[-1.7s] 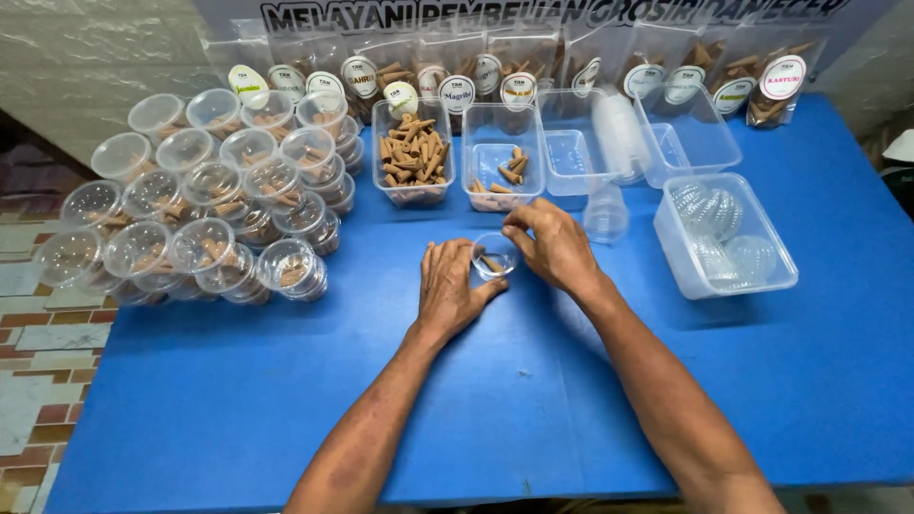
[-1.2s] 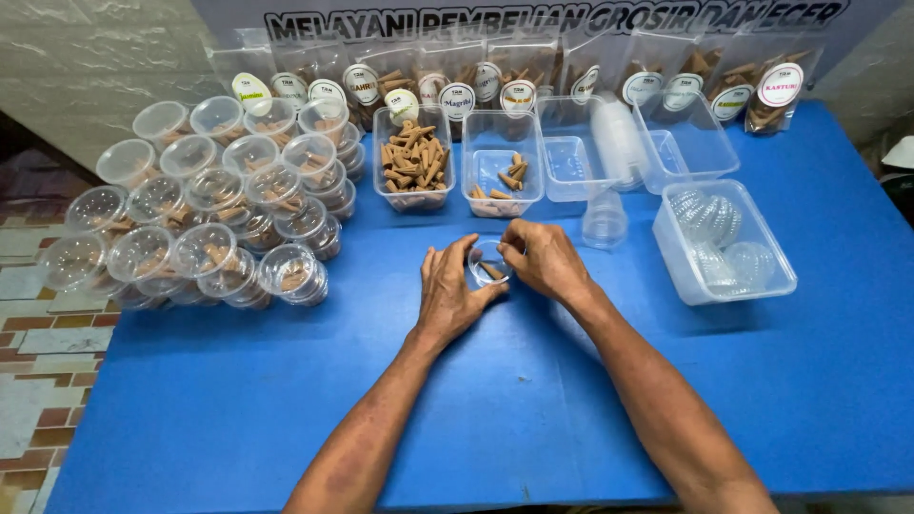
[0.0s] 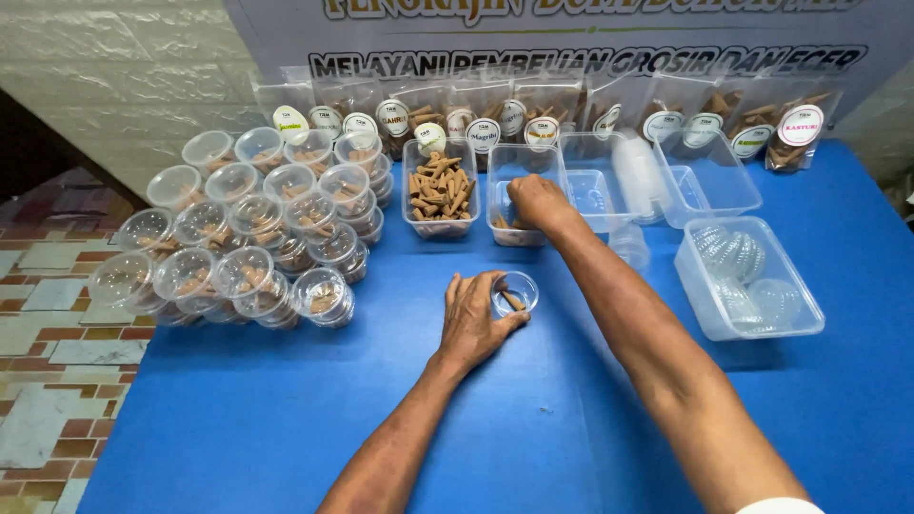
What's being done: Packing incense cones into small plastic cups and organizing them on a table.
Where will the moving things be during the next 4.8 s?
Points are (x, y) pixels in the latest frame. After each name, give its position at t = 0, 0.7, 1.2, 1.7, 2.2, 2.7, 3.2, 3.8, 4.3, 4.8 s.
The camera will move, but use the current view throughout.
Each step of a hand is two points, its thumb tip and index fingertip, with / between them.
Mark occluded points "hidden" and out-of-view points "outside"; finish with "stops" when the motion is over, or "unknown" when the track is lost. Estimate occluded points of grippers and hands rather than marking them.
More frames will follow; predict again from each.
brown incense cone: hidden hidden hidden hidden hidden hidden hidden hidden (531, 194) (522, 285)
right hand: (517, 211)/(517, 203) (531, 291)/(531, 285) (532, 280)/(534, 270) (531, 286)/(533, 284) (528, 244)/(525, 227) (526, 232)/(523, 227) (527, 196)/(522, 185) (502, 223)/(502, 214) (531, 218)/(529, 203) (521, 284)/(527, 277)

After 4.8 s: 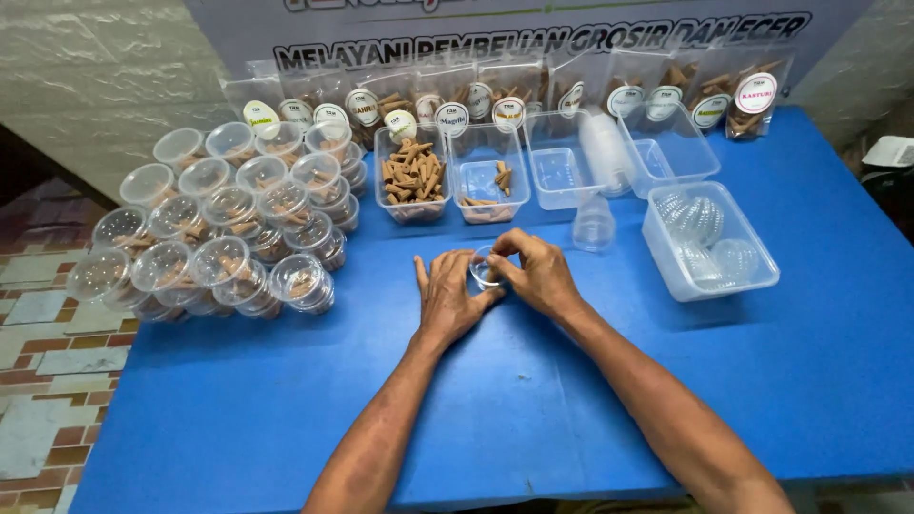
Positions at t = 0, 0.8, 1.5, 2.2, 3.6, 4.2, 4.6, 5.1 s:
small clear plastic cup: (488, 268) (487, 268) (489, 264) (491, 265) (501, 276) stops
brown incense cone: hidden hidden hidden (468, 180) (503, 278) stops
left hand: (503, 294)/(482, 263) (503, 292)/(482, 264) (499, 293)/(478, 262) (499, 294)/(479, 269) (500, 304)/(488, 258) (497, 306)/(493, 246) stops
right hand: (490, 258)/(494, 251) (488, 257)/(486, 254) (472, 203)/(470, 196) (471, 185)/(471, 179) (488, 301)/(493, 261) (489, 301)/(503, 263) (491, 298)/(518, 279) (494, 302)/(503, 271)

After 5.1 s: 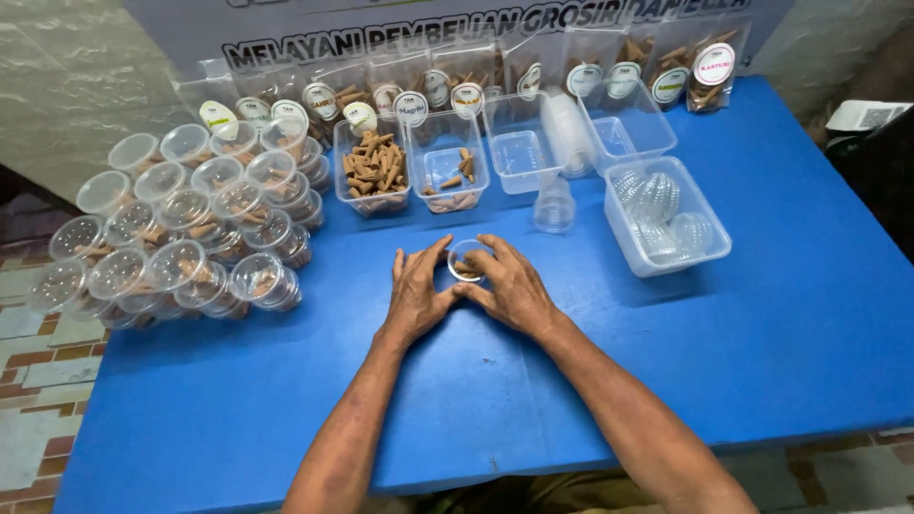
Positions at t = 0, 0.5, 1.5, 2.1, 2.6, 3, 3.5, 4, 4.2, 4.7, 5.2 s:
clear round plastic lid: hidden hidden hidden hidden (660, 244) (684, 232) (690, 228) (698, 222) (657, 202) (482, 280) (473, 282)
left hand: (463, 291)/(452, 237) (465, 292)/(455, 241) (474, 294)/(456, 244) (474, 293)/(456, 245) (474, 293)/(456, 246) (474, 294)/(457, 246) (475, 294)/(457, 247) (474, 297)/(454, 242) (477, 298)/(442, 227) (485, 294)/(483, 286) (461, 267)/(460, 270)
right hand: (455, 288)/(464, 257) (458, 299)/(461, 241) (650, 233)/(659, 223) (652, 224)/(664, 215) (656, 229)/(658, 222) (681, 208)/(682, 202) (679, 218)/(691, 206) (721, 201)/(713, 189) (675, 198)/(664, 186) (501, 264)/(489, 255) (487, 268)/(494, 265)

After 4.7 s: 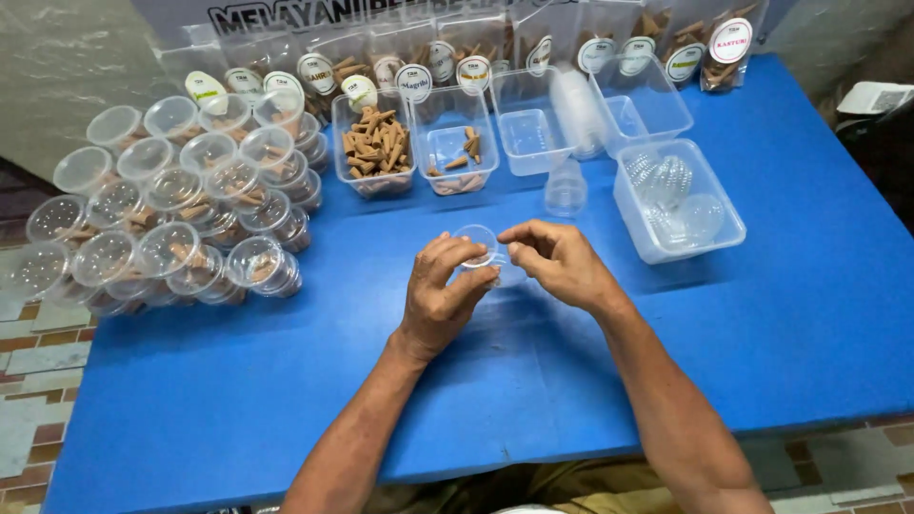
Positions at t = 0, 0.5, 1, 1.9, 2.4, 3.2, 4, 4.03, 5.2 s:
clear round plastic lid: (494, 266) (485, 268) (487, 268) (496, 229) (480, 247) (477, 246) (480, 247) (480, 247) (480, 255)
left hand: (498, 281)/(497, 273) (473, 253)/(471, 255) (474, 258)/(472, 262) (440, 234)/(435, 226) (474, 255)/(456, 232) (466, 250)/(455, 227) (468, 248)/(466, 225) stops
right hand: (513, 249)/(500, 240) (499, 253)/(505, 250) (511, 241)/(500, 246) (512, 232)/(513, 221) (496, 255)/(499, 229) (489, 250)/(496, 226) (489, 253)/(495, 227) (489, 253)/(495, 225) (492, 242)/(486, 229)

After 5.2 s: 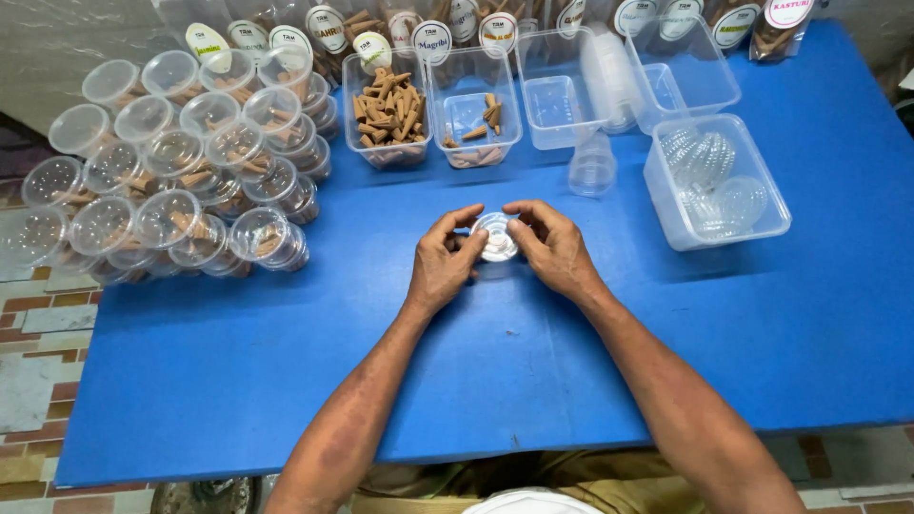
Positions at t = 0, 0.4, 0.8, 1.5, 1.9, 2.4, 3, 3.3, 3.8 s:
clear round plastic lid: (496, 236) (495, 249) (492, 248) (495, 236) (494, 239) (499, 252) (503, 249) (505, 254) (504, 231)
left hand: (483, 233)/(481, 206) (484, 232)/(487, 218) (476, 230)/(480, 221) (478, 231)/(486, 213) (478, 237)/(489, 210) (483, 235)/(487, 233) (483, 238)/(495, 225) (482, 246)/(500, 228) (509, 263)/(492, 209)
right hand: (510, 222)/(503, 207) (503, 229)/(498, 221) (495, 248)/(502, 206) (510, 223)/(509, 215) (511, 221)/(510, 213) (510, 225)/(511, 209) (518, 230)/(518, 223) (518, 234)/(515, 228) (521, 222)/(520, 220)

